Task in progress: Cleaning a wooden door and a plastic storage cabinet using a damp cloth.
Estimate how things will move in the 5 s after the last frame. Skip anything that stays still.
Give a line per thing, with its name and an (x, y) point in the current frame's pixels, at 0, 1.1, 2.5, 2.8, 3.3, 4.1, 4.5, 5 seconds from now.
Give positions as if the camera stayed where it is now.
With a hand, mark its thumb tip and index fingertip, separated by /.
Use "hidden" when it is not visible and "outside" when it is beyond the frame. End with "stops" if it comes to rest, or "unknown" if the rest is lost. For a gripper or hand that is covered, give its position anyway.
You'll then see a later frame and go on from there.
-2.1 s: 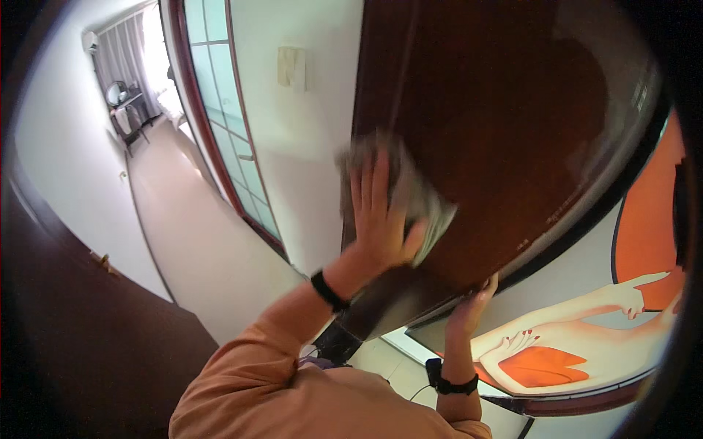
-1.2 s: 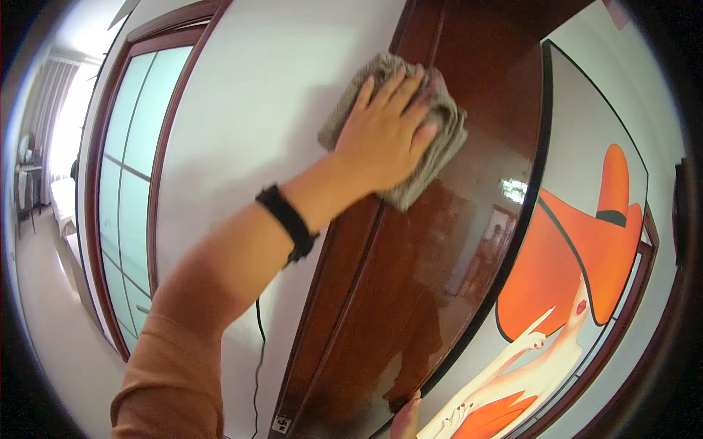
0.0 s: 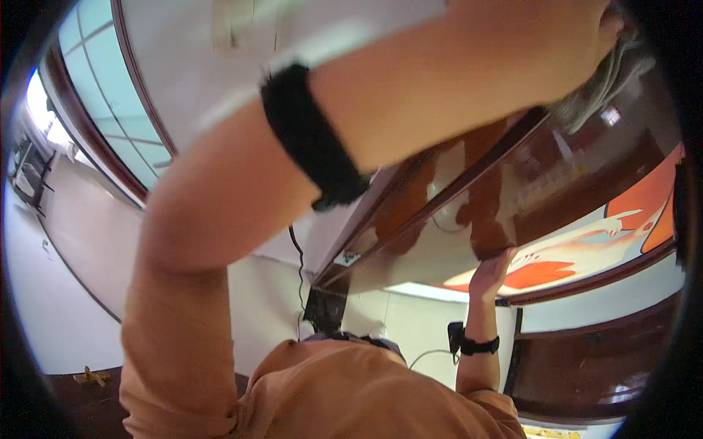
grey cleaning cloth: hidden (371, 206) (442, 220) (373, 252) (465, 222) (372, 269) (419, 244) (410, 254)
right hand: (510, 250)/(505, 229) (520, 245)/(514, 218) (505, 246)/(498, 204) (509, 253)/(498, 210) (504, 274)/(483, 265) (505, 304)/(497, 302) (474, 305)/(471, 299) (450, 295)/(447, 275)

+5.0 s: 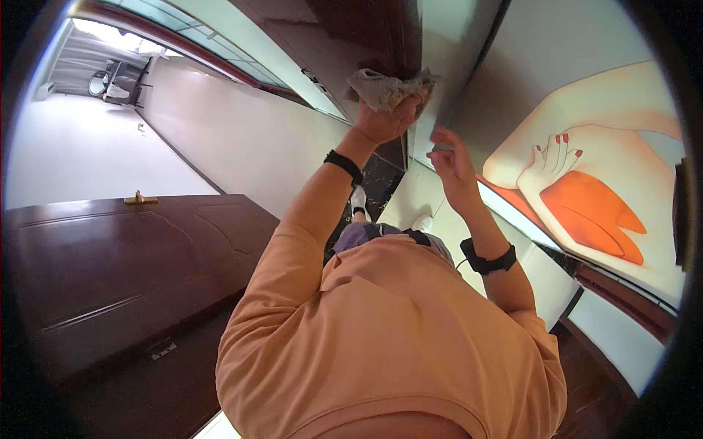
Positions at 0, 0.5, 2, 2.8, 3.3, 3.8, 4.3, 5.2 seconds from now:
grey cleaning cloth: (389, 88) (402, 95) (426, 168) (460, 132) (436, 114) (406, 150) (404, 143) (401, 95)
left hand: (411, 108)/(423, 94) (370, 125)/(391, 115) (374, 211)/(379, 206) (375, 198)/(380, 192) (372, 207)/(377, 201) (369, 213)/(374, 209) (366, 211)/(370, 205) (357, 207)/(361, 204)
right hand: (432, 153)/(436, 126) (418, 101)/(420, 93) (435, 155)/(427, 151) (470, 136)/(446, 139) (441, 126)/(421, 117) (419, 144)/(409, 136) (414, 138)/(403, 133) (407, 106)/(394, 100)

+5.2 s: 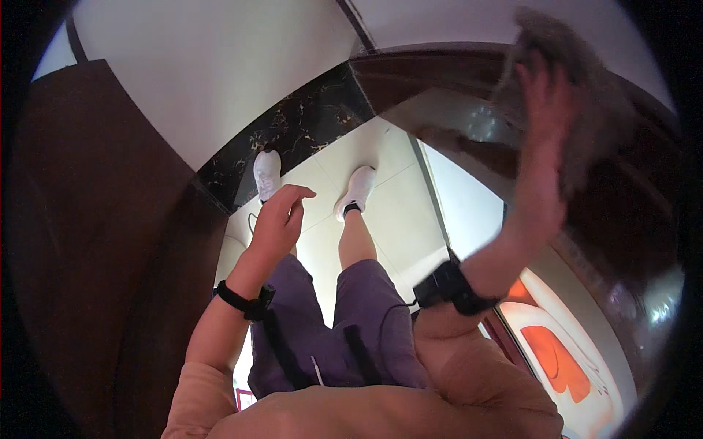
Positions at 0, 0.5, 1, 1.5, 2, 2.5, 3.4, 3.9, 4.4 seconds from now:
grey cleaning cloth: (566, 97) (380, 71) (353, 67) (335, 81) (620, 114) hidden (357, 60) (380, 65) (116, 113)
left hand: (293, 200)/(304, 194) (262, 188)/(273, 177) (257, 156)/(264, 143) (335, 70)/(337, 79) (635, 211)/(652, 127) unknown
right hand: (555, 122)/(536, 76) (409, 67)/(400, 51) (373, 63)/(366, 54) (360, 103)/(355, 85) (363, 175)/(371, 148) (360, 200)/(367, 177) (400, 215)/(395, 203) (387, 202)/(380, 188) (340, 110)/(317, 84)

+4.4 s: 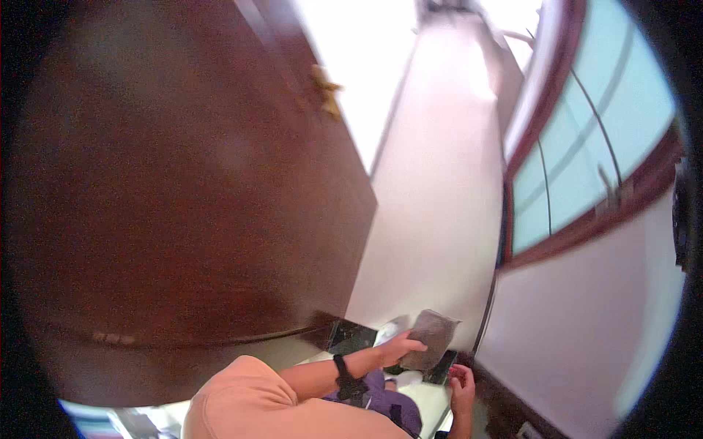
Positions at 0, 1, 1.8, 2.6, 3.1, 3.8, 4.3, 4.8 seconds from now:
grey cleaning cloth: (431, 338) (164, 358) (58, 370) outside outside hidden (98, 404) (148, 56)
left hand: (425, 347)/(433, 336) (170, 398)/(155, 355) (58, 331)/(67, 355) unknown
right hand: (454, 376)/(455, 366) (378, 131)/(366, 124) (346, 117)/(324, 119) (327, 108)/(288, 106) (327, 104)/(292, 102) (328, 81)/(296, 73) (326, 97)/(294, 89) (321, 116)/(282, 109)

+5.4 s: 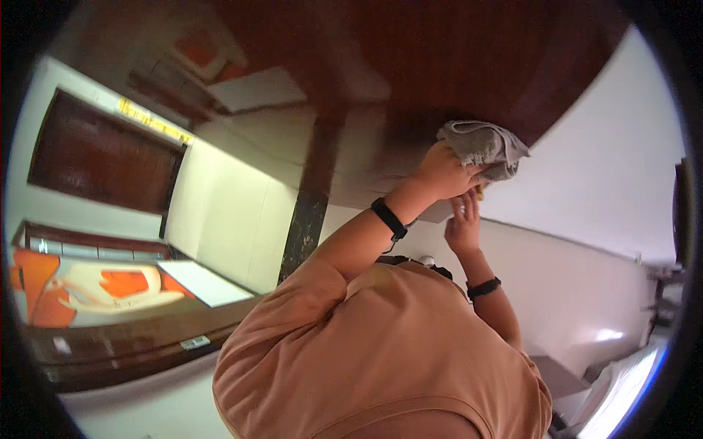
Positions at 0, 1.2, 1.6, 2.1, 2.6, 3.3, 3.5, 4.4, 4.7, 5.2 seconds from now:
grey cleaning cloth: (485, 150) (235, 136) (275, 139) (408, 147) (502, 165) (279, 154) (257, 155) (356, 173) (414, 177) (441, 176)
left hand: (486, 177)/(490, 158) (230, 133)/(240, 129) (257, 128)/(275, 117) (416, 128)/(425, 126) (476, 136)/(491, 137) (248, 144)/(266, 126) (229, 142)/(244, 125) (339, 151)/(358, 138) (402, 161)/(418, 152) (406, 159)/(423, 160)
right hand: (456, 218)/(452, 191) (477, 207)/(489, 182) (459, 207)/(469, 184) (444, 218)/(445, 188) (446, 217)/(449, 191) (468, 212)/(479, 189) (462, 206)/(482, 187) (468, 227)/(465, 195) (472, 228)/(466, 216) (476, 227)/(467, 218)

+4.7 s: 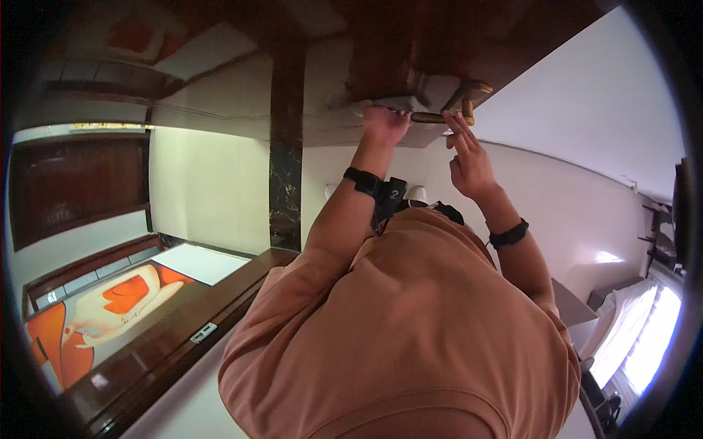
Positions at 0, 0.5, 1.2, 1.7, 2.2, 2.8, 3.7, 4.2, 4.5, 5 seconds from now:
grey cleaning cloth: (387, 105) (418, 100) (262, 123) (245, 133) (352, 123) (436, 124) (267, 132) (376, 124) (422, 124) (343, 126)
left hand: (370, 89)/(387, 77) (374, 86)/(394, 85) (242, 118)/(249, 102) (247, 123)/(245, 114) (364, 119)/(358, 124) (423, 121)/(425, 101) (274, 132)/(272, 133) (389, 125)/(383, 128) (442, 118)/(436, 116) (350, 119)/(345, 119)
right hand: (463, 155)/(455, 143) (468, 154)/(456, 145) (476, 159)/(466, 151) (479, 163)/(469, 156) (475, 159)/(459, 142) (481, 158)/(455, 125) (491, 162)/(477, 117) (480, 123)/(449, 108) (481, 120)/(453, 110) (524, 120)/(534, 110)

